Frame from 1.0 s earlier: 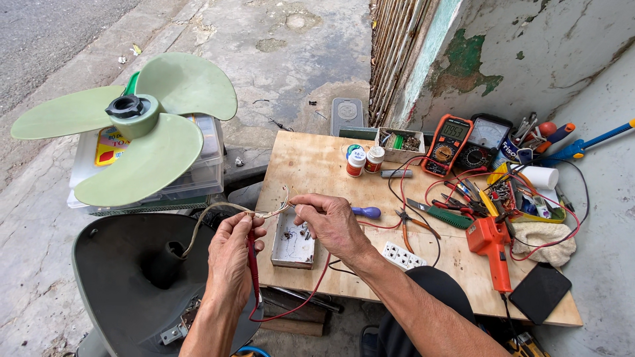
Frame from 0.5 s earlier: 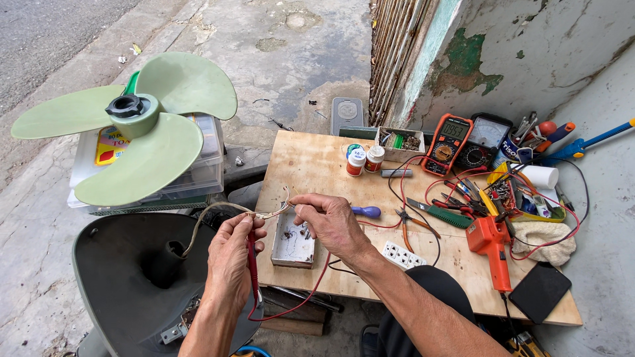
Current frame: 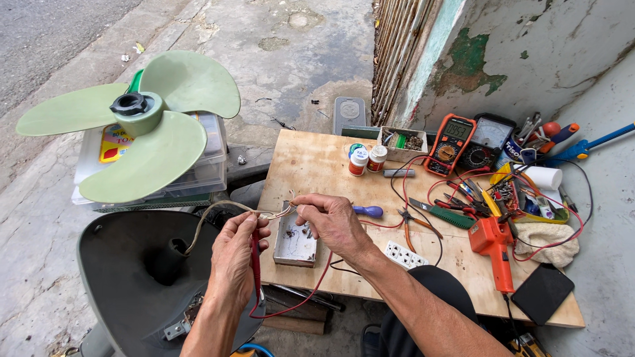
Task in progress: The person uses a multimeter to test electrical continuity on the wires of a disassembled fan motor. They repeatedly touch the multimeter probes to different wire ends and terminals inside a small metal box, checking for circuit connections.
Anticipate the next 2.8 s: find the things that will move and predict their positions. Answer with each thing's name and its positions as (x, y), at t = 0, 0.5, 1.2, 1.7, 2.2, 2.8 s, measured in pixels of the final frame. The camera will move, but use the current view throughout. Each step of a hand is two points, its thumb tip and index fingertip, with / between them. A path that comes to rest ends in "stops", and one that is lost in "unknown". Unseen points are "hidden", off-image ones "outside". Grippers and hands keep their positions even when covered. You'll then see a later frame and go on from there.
red multimeter probe: (256, 261) (273, 285) (299, 271) (290, 275) (286, 285) (288, 282)
black multimeter probe: hidden (307, 224) (317, 230) (318, 234) (325, 232) (311, 222)
left hand: (254, 214)/(255, 215) (266, 236)/(272, 238) (281, 234)/(284, 228) (281, 237)/(281, 229) (278, 249)/(280, 237) (277, 250)/(277, 237)
right hand: (301, 209)/(290, 203) (298, 213)/(288, 208) (295, 233)/(283, 226) (297, 226)/(285, 220) (307, 212)/(299, 217) (293, 225)/(290, 232)

